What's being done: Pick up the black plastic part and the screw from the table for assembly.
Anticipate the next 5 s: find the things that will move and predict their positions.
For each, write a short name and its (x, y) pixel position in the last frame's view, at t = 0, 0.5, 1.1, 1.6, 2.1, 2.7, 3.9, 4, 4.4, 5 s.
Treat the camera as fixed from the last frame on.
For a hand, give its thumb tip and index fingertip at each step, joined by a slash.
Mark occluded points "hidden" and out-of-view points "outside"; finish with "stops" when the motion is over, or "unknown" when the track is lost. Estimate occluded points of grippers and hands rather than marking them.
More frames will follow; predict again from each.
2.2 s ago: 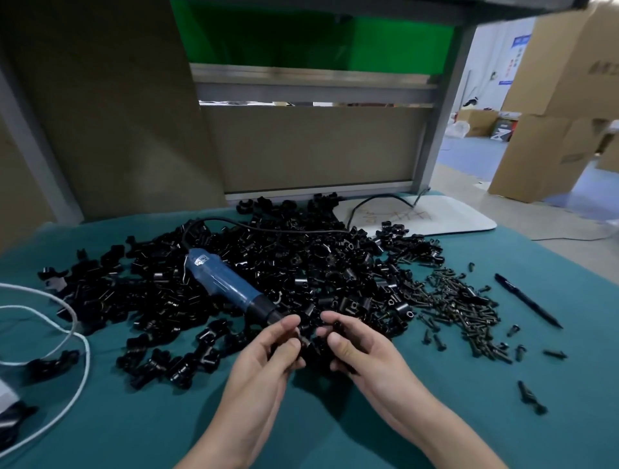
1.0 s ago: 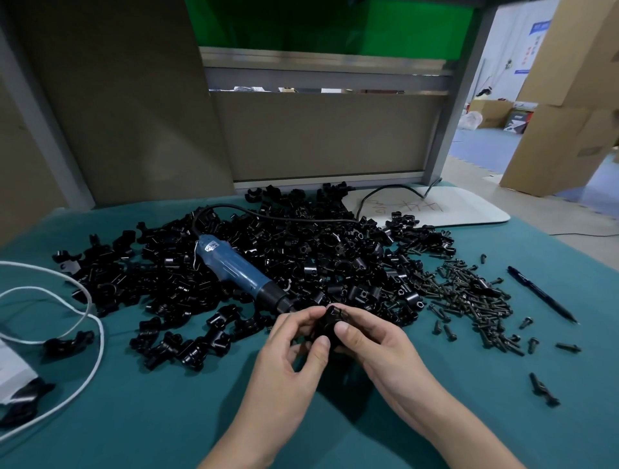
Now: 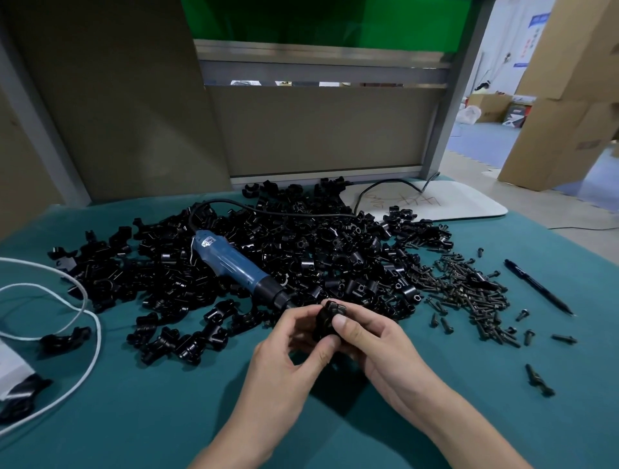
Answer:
black plastic clamp half: (333, 318) (367, 295) (515, 297) (389, 295) (351, 318) (351, 326) stops
black plastic clamp half: (323, 323) (356, 300) (504, 292) (378, 297) (338, 320) hidden hidden hidden hidden hidden
dark metal screw: hidden hidden hidden (346, 289) (330, 309) hidden (331, 312) (331, 312) hidden hidden
left hand: (336, 341)/(332, 313) (339, 339)/(325, 310) (436, 295)/(428, 282) (341, 296)/(348, 292) (326, 312)/(328, 304) (331, 308)/(332, 320) (329, 313)/(332, 312) (331, 317)/(332, 310) (328, 312)/(332, 314) (327, 309)/(332, 312)
right hand: (332, 316)/(317, 301) (365, 284)/(353, 276) (529, 281)/(520, 276) (388, 287)/(372, 277) (343, 319)/(333, 302) (336, 329)/(326, 305) (341, 325)/(329, 306) (342, 323)/(330, 303) (341, 325)/(330, 306) (340, 327)/(328, 309)

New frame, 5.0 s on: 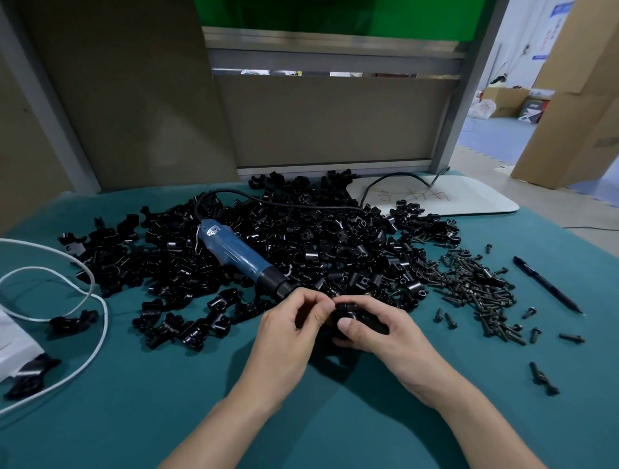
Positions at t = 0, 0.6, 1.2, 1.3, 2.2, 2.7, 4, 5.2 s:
black plastic clamp half: (352, 317) (355, 314) (354, 315) (354, 315) (353, 316) (353, 314) (353, 315) (364, 307)
right hand: (341, 318)/(330, 299) (341, 315)/(334, 294) (341, 318)/(331, 294) (340, 319)/(331, 295) (342, 319)/(331, 298) (343, 316)/(333, 296) (342, 317)/(330, 297) (361, 291)/(347, 279)

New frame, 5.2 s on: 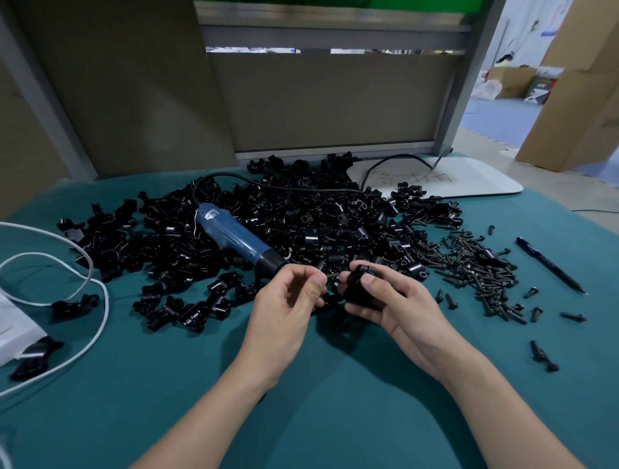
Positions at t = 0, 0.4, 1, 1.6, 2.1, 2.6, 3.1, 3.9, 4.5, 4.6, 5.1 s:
black plastic clamp half: (352, 289) (353, 290) (348, 292) (331, 281) (330, 282) (331, 285) (333, 287) (338, 286) (340, 291) (341, 290) (350, 287)
dark metal screw: (329, 281) (342, 287) (338, 286) hidden hidden hidden hidden hidden hidden hidden (340, 286)
left hand: (322, 275)/(325, 278) (335, 286)/(338, 282) (337, 290)/(337, 287) (330, 289)/(332, 266) (329, 287)/(341, 267) (327, 286)/(347, 272) (327, 290)/(348, 273) (334, 291)/(341, 267) (345, 303)/(343, 277) (346, 303)/(345, 274) (340, 293)/(340, 289)
right hand: (361, 271)/(347, 260) (367, 273)/(344, 269) (355, 283)/(341, 265) (369, 278)/(336, 272) (390, 270)/(344, 271) (393, 277)/(347, 274) (390, 273)/(345, 273) (368, 273)/(343, 264) (351, 282)/(337, 267) (351, 282)/(337, 268) (367, 269)/(348, 265)

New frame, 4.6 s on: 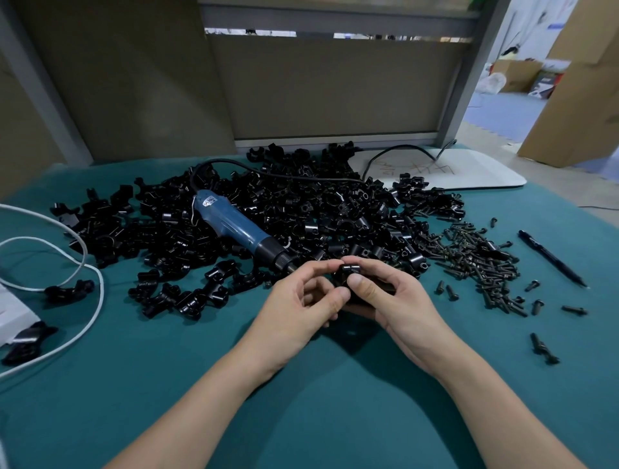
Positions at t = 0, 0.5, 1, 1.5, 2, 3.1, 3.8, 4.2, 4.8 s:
black plastic clamp half: (354, 278) (360, 275) (358, 279) (358, 280) (361, 280) (359, 284) stops
black plastic clamp half: (341, 279) (350, 276) (347, 277) (348, 279) (350, 279) (349, 283) stops
left hand: (346, 292)/(346, 264) (340, 282)/(340, 278) (351, 284)/(341, 285) (344, 283)/(338, 299) (345, 285)/(345, 291) (346, 294)/(346, 295) (346, 294)/(345, 296) (344, 302)/(343, 303) (351, 296)/(348, 298)
right hand: (352, 270)/(338, 257) (368, 258)/(348, 254) (363, 263)/(345, 254) (362, 263)/(344, 256) (366, 261)/(350, 254) (361, 268)/(344, 262) (362, 269)/(345, 263) (363, 270)/(341, 273) (364, 268)/(346, 264)

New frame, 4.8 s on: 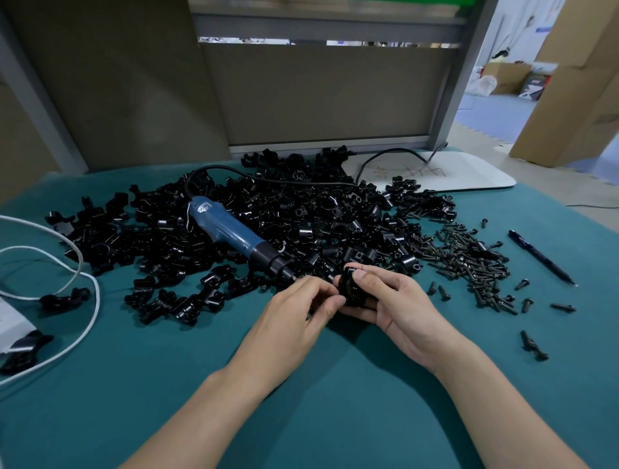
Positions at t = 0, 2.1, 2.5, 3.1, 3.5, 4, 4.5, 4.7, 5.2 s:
black plastic clamp half: hidden hidden hidden hidden (350, 257) (365, 252) (352, 246) (341, 251) (328, 258)
black plastic clamp half: hidden hidden hidden hidden (341, 280) (330, 275) (318, 262) (312, 261) (312, 266)

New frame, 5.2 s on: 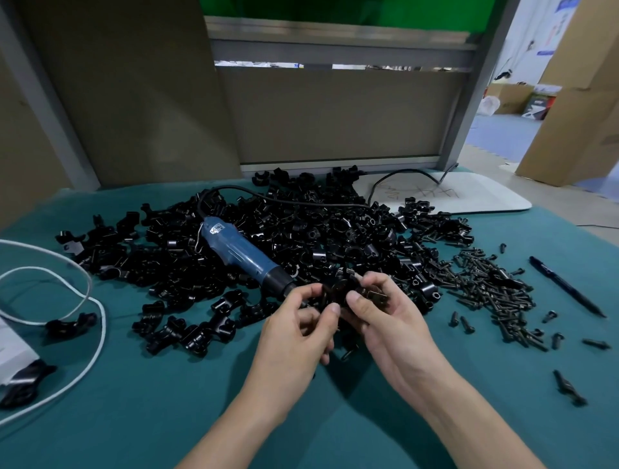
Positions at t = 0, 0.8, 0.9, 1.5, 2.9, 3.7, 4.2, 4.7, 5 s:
black plastic clamp half: (348, 289) (349, 289) (348, 291) (347, 306) (348, 310) (351, 310) stops
black plastic clamp half: (330, 296) (332, 303) (331, 305) (335, 311) (331, 315) (336, 317) stops
left hand: (337, 307)/(330, 290) (343, 316)/(342, 293) (344, 319)/(344, 293) (314, 294)/(323, 280) (321, 288)/(334, 299) (331, 298)/(334, 297) (330, 300)/(333, 294) (326, 295)/(332, 306) (328, 302)/(330, 300)
right hand: (347, 297)/(355, 283) (344, 294)/(336, 275) (349, 296)/(338, 277) (345, 293)/(332, 279) (339, 306)/(327, 290) (344, 304)/(332, 287) (342, 307)/(330, 291) (340, 307)/(329, 292) (341, 308)/(327, 296)

